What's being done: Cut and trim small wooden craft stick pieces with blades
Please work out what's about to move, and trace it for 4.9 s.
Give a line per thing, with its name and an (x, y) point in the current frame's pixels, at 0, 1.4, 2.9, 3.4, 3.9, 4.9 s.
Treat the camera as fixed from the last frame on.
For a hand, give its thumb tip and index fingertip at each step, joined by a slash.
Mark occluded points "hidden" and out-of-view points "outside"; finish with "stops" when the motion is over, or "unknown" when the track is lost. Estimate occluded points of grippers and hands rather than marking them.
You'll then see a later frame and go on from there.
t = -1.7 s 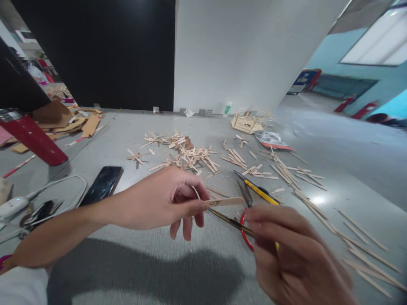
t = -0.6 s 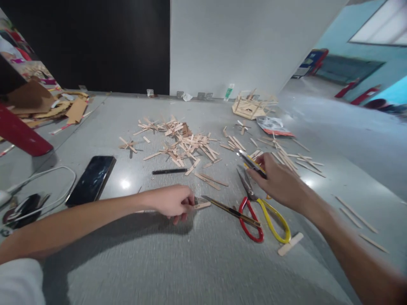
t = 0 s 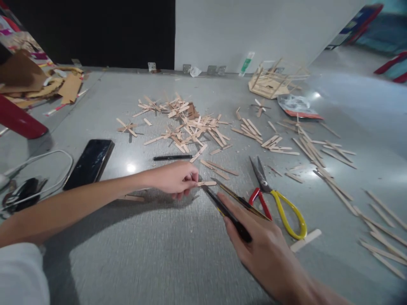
short wooden craft stick: (206, 183) (206, 183) (205, 180) (204, 176) (200, 194) (195, 196)
yellow utility knife: (230, 217) (224, 214) (207, 193) (211, 196) (215, 199) (219, 211)
left hand: (198, 187)/(192, 189) (199, 188)/(192, 189) (196, 186)/(191, 191) (198, 185)/(190, 189) (189, 186)/(186, 193) (190, 196)/(178, 197)
right hand: (229, 217)/(217, 194) (225, 216)/(214, 193) (233, 209)/(208, 189) unknown

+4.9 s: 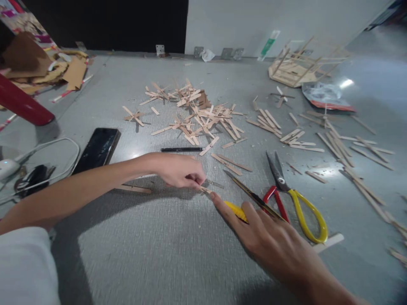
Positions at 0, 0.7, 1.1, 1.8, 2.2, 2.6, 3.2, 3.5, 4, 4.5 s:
short wooden craft stick: (205, 191) (206, 191) (205, 190) (204, 190) (207, 191) (211, 190) (216, 186) (226, 172) (213, 194) (209, 199)
yellow utility knife: (235, 210) (239, 214) (239, 211) (229, 208) (235, 196) (225, 211) (234, 205) (258, 209) (254, 218) (243, 221)
left hand: (200, 190)/(187, 191) (198, 191)/(188, 193) (199, 189)/(186, 189) (201, 190)/(186, 188) (197, 188)/(184, 188) (200, 190)/(186, 189) (203, 185)/(192, 188) (219, 173)/(204, 184) (203, 188)/(192, 194) (203, 192)/(193, 197)
right hand: (258, 217)/(213, 196) (262, 226)/(217, 196) (259, 221)/(215, 196) (249, 224)/(208, 196) (253, 212)/(212, 189) (244, 227)/(208, 196) (239, 212)/(231, 188) (254, 209)/(250, 190) (263, 227)/(229, 198) (254, 228)/(221, 203)

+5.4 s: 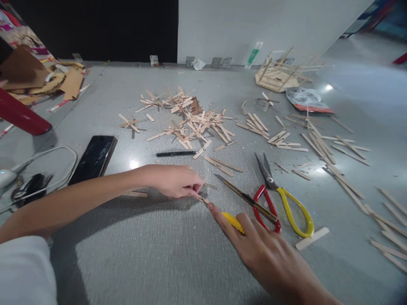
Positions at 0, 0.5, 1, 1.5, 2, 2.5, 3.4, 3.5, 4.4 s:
short wooden craft stick: (203, 201) (203, 199) (203, 201) (203, 201) (205, 202) (201, 196) (206, 198) (207, 196) (206, 192)
yellow utility knife: (234, 222) (236, 213) (238, 218) (232, 219) (230, 207) (230, 204) (229, 199) (222, 214) (221, 211)
right hand: (250, 229)/(212, 205) (249, 222)/(212, 203) (250, 223)/(215, 202) (249, 226)/(212, 205) (244, 220)/(206, 202) unknown

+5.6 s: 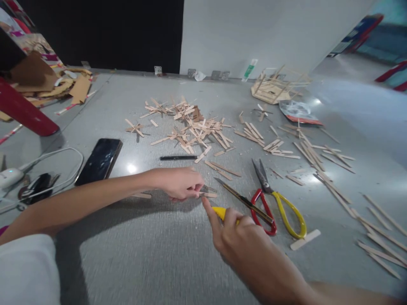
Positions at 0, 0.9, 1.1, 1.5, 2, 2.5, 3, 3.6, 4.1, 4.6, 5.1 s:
short wooden craft stick: (208, 195) (210, 181) (239, 172) (277, 213) (211, 195) (209, 197) (210, 198) (209, 198) (210, 197) (211, 196) (213, 193)
yellow utility knife: (221, 213) (251, 219) (304, 240) (332, 263) (263, 218) (251, 214) (250, 215) (241, 204) (248, 206) (241, 200) (233, 210)
left hand: (200, 198)/(191, 198) (200, 183)/(195, 187) (208, 179)/(216, 181) (229, 226)/(241, 212) (201, 193)/(194, 201) (200, 193)/(193, 200) (200, 191)/(193, 199) (197, 192)/(193, 199) (200, 192)/(196, 197) (202, 191)/(197, 193) (204, 193)/(198, 193)
right hand: (235, 226)/(206, 204) (239, 215)/(219, 187) (242, 208)/(250, 186) (249, 217)/(253, 214) (251, 217)/(221, 193) (257, 226)/(220, 198) (258, 230)/(222, 200) (247, 218)/(213, 199) (253, 214)/(212, 193) (248, 206)/(217, 196) (244, 219)/(211, 198)

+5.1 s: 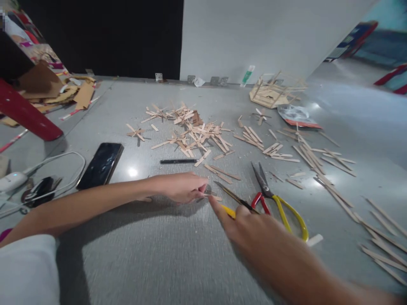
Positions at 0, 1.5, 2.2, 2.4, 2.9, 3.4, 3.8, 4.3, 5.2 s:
short wooden craft stick: (212, 197) (212, 199) (212, 184) (222, 161) (253, 170) (253, 174) (255, 172) (254, 174) (208, 204)
yellow utility knife: (230, 212) (237, 205) (245, 216) (256, 208) (232, 215) (230, 219) (255, 194) stops
slim dark metal craft knife: (239, 200) (239, 200) (239, 200) (239, 200) (239, 200) (239, 200) (239, 198) (245, 203) (239, 220)
scissors with red and yellow handles: (270, 198) (270, 198) (270, 198) (270, 198) (270, 198) (270, 198) (270, 198) (278, 199) (281, 179)
left hand: (203, 196)/(197, 196) (198, 196)/(196, 197) (207, 183)/(200, 186) (211, 164)/(205, 169) (238, 182)/(233, 187) (241, 186)/(228, 194) (236, 182)/(225, 195) (236, 182)/(224, 196) (197, 197)/(190, 202)
right hand: (243, 222)/(211, 201) (235, 203)/(213, 200) (253, 224)/(225, 191) (258, 216)/(240, 188) (236, 217)/(217, 200) (230, 222)/(214, 203) (245, 202)/(241, 205) (245, 209)/(242, 212) (251, 229)/(220, 201)

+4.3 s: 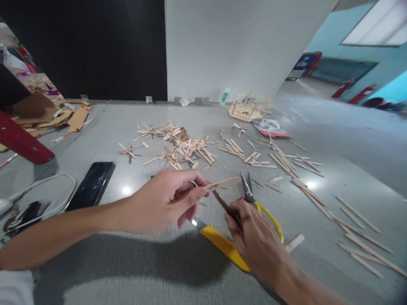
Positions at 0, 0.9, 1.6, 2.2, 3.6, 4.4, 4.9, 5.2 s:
short wooden craft stick: (224, 183) (197, 216) (196, 215) (202, 216) (199, 213) (199, 213) (199, 210) (197, 209)
slim dark metal craft knife: (229, 211) (220, 223) (213, 222) (205, 218) (202, 212) (201, 209) (201, 207) (203, 214)
scissors with red and yellow handles: (253, 204) (259, 186) stops
left hand: (210, 191)/(204, 204) (187, 209)/(180, 215) (188, 209)/(181, 216) (191, 212)/(183, 218) (186, 212)/(183, 218) (186, 211)/(183, 218) (187, 211)/(183, 217) (190, 210)/(184, 215)
right hand: (229, 217)/(227, 220) (239, 238)/(207, 211) (236, 237)/(208, 212) (231, 229)/(223, 226) (229, 220)/(219, 225) (223, 212)/(220, 222) (220, 208)/(219, 218) (227, 222)/(215, 221)

